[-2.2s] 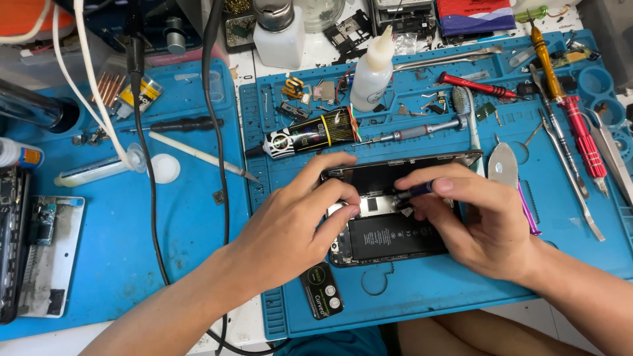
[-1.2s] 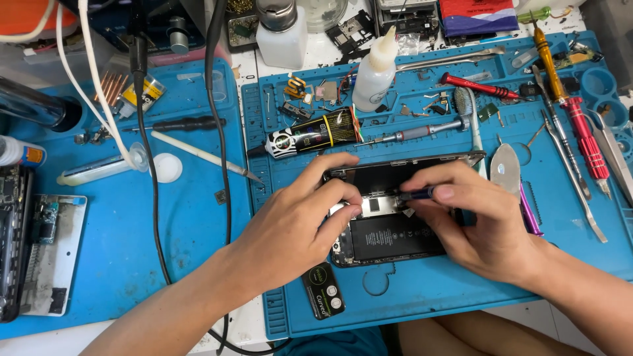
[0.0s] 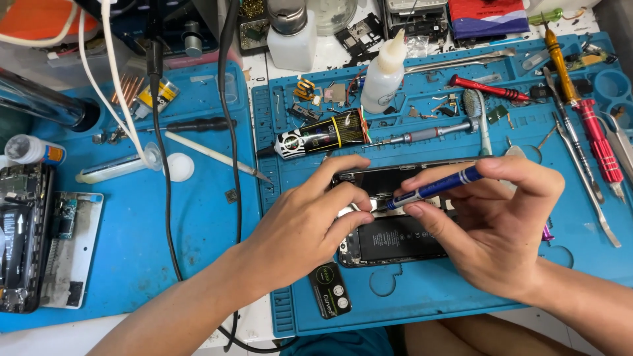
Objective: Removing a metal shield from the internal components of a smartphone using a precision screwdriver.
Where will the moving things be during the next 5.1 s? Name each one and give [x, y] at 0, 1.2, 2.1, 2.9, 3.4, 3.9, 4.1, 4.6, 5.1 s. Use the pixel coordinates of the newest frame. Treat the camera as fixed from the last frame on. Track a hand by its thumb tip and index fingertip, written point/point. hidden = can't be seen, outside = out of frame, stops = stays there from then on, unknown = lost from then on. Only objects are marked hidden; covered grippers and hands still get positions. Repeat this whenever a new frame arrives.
blue precision screwdriver: [435, 188] [514, 127] [520, 124] [519, 131] [518, 135] [520, 133] [519, 132] [517, 133] [530, 186]
left hand: [367, 214]/[363, 212] [365, 215]/[362, 215] [366, 275]/[361, 291] [364, 278]/[363, 287] [361, 281]/[365, 293] [351, 260]/[363, 282] [370, 258]/[369, 269] [333, 197]/[347, 168] [333, 194]/[351, 168]
right hand: [417, 211]/[483, 167] [484, 174]/[478, 148] [492, 164]/[489, 151] [492, 167]/[488, 154] [492, 167]/[490, 155] [491, 167]/[489, 155] [489, 168]/[487, 156] [483, 168]/[484, 155] [511, 212]/[552, 219]

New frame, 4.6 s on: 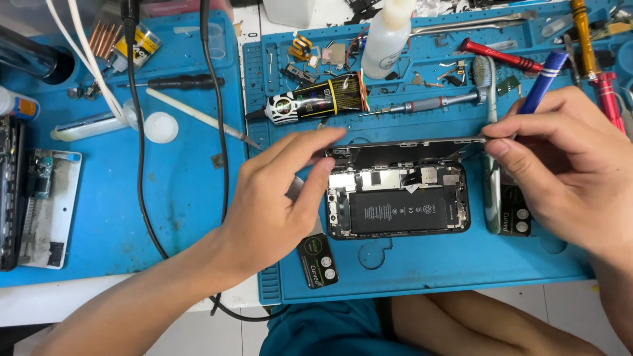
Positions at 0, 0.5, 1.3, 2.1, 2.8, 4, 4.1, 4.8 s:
blue precision screwdriver: [532, 101] [541, 158] [423, 169] [422, 172] [411, 180] [418, 179] stops
opened black smartphone: [398, 190] [394, 184] [388, 186] [386, 185] [390, 186] stops
right hand: [490, 139]/[493, 125] [516, 185]/[561, 193] [418, 189]/[462, 151] [410, 189]/[460, 161] [414, 199]/[429, 171] [436, 188]/[447, 173] [414, 198]/[440, 176] [425, 189]/[447, 178]

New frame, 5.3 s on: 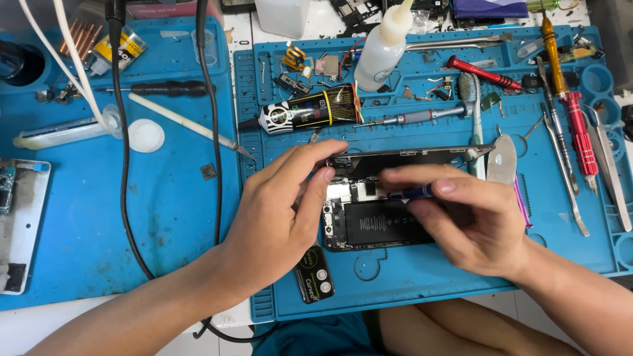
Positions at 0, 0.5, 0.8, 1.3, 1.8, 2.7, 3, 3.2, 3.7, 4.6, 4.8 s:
blue precision screwdriver: [413, 192] [414, 194] [415, 191] [416, 196] [416, 196] [414, 194] [416, 193] [417, 192] [414, 192] [448, 171] [446, 170]
left hand: [328, 173]/[345, 145] [330, 176]/[343, 141] [328, 175]/[342, 142] [326, 173]/[342, 142] [328, 174]/[342, 144] [329, 176]/[343, 143] [329, 176]/[342, 143] [328, 174]/[343, 145] [327, 175]/[343, 143] [360, 216]/[366, 203] [368, 219]/[364, 203]
right hand: [423, 207]/[439, 189] [410, 205]/[445, 192] [408, 201]/[448, 185] [423, 205]/[443, 194] [404, 219]/[444, 194] [414, 211]/[440, 189] [419, 204]/[444, 188] [414, 203]/[447, 186] [406, 211]/[442, 187] [427, 192]/[508, 147] [426, 195]/[502, 149]

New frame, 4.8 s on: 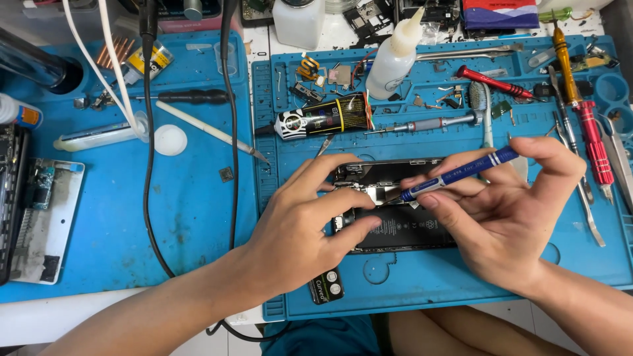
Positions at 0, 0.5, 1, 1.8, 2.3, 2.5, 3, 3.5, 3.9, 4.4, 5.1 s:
left hand: [377, 221]/[373, 206] [374, 214]/[374, 208] [367, 209]/[370, 204] [357, 271]/[353, 276] [354, 271]/[360, 273] [356, 272]/[360, 274] [356, 270]/[361, 272] [362, 262]/[363, 267] [356, 274]/[353, 278] [359, 272]/[357, 275] [320, 179]/[334, 187]
right hand: [433, 200]/[507, 156] [432, 203]/[510, 161] [431, 201]/[501, 152] [430, 200]/[495, 150] [430, 201]/[496, 149] [429, 201]/[495, 150] [427, 200]/[494, 151] [427, 202]/[494, 151] [428, 203]/[495, 152] [427, 204]/[494, 154] [427, 198]/[493, 146]

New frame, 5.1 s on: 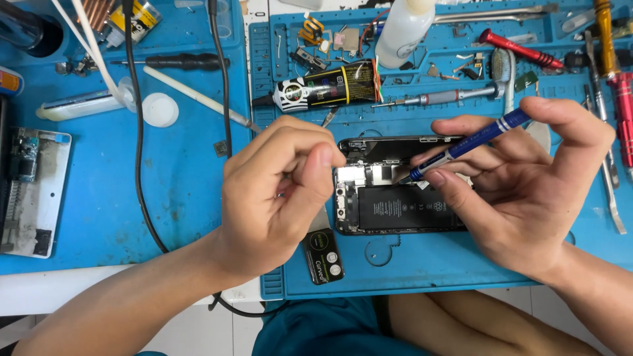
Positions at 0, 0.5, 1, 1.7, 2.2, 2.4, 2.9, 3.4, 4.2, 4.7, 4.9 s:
blue precision screwdriver: [465, 146] [464, 142] [450, 163] [413, 164] [399, 177] [398, 179] [396, 180] [403, 180] [403, 182] [409, 177] [410, 177]
opened black smartphone: [404, 186] [405, 183] [406, 182] [402, 179] [397, 179] [393, 180] [392, 179] [393, 179] [396, 179] [398, 179] [401, 179]
left hand: [324, 154]/[340, 163] [336, 156]/[366, 111] [344, 165]/[375, 116] [336, 160]/[372, 111] [339, 159]/[369, 109] [337, 159]/[369, 109] [336, 163]/[369, 109] [335, 162]/[370, 109] [339, 162]/[369, 109] [341, 162]/[369, 110] [344, 162]/[370, 109]
right hand: [442, 177]/[524, 119] [441, 175]/[519, 115] [425, 187]/[512, 145] [401, 186]/[449, 150] [396, 194]/[427, 172] [388, 211]/[425, 172] [392, 203]/[427, 182] [401, 190]/[429, 176] [405, 184]/[439, 187] [399, 198]/[442, 176] [417, 185]/[439, 171]

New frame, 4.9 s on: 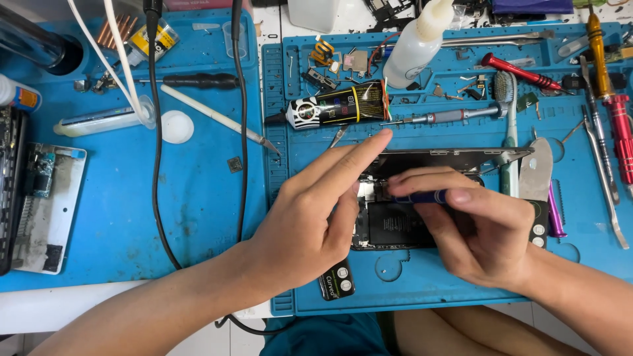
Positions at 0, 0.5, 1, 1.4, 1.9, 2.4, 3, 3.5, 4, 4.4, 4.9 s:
blue precision screwdriver: [423, 197] [424, 198] [450, 182] [451, 181] [460, 181] [433, 178] [428, 179] [417, 183] [415, 179] stops
left hand: [358, 181]/[385, 132] [360, 186]/[390, 130] [372, 203]/[403, 173] [383, 215]/[386, 196] [380, 207]/[381, 201] [380, 209]/[380, 203] [381, 218]/[374, 215] [380, 219]/[373, 218] [381, 218]/[373, 219] [379, 205]/[374, 204] [376, 196]/[372, 201]
right hand: [429, 204]/[455, 194] [419, 206]/[462, 199] [437, 199]/[505, 171] [440, 197]/[513, 161] [438, 192]/[523, 170] [420, 192]/[479, 172] [414, 189]/[465, 168] [411, 196]/[448, 179] [414, 192]/[437, 173] [402, 204]/[447, 165] [395, 210]/[443, 176]

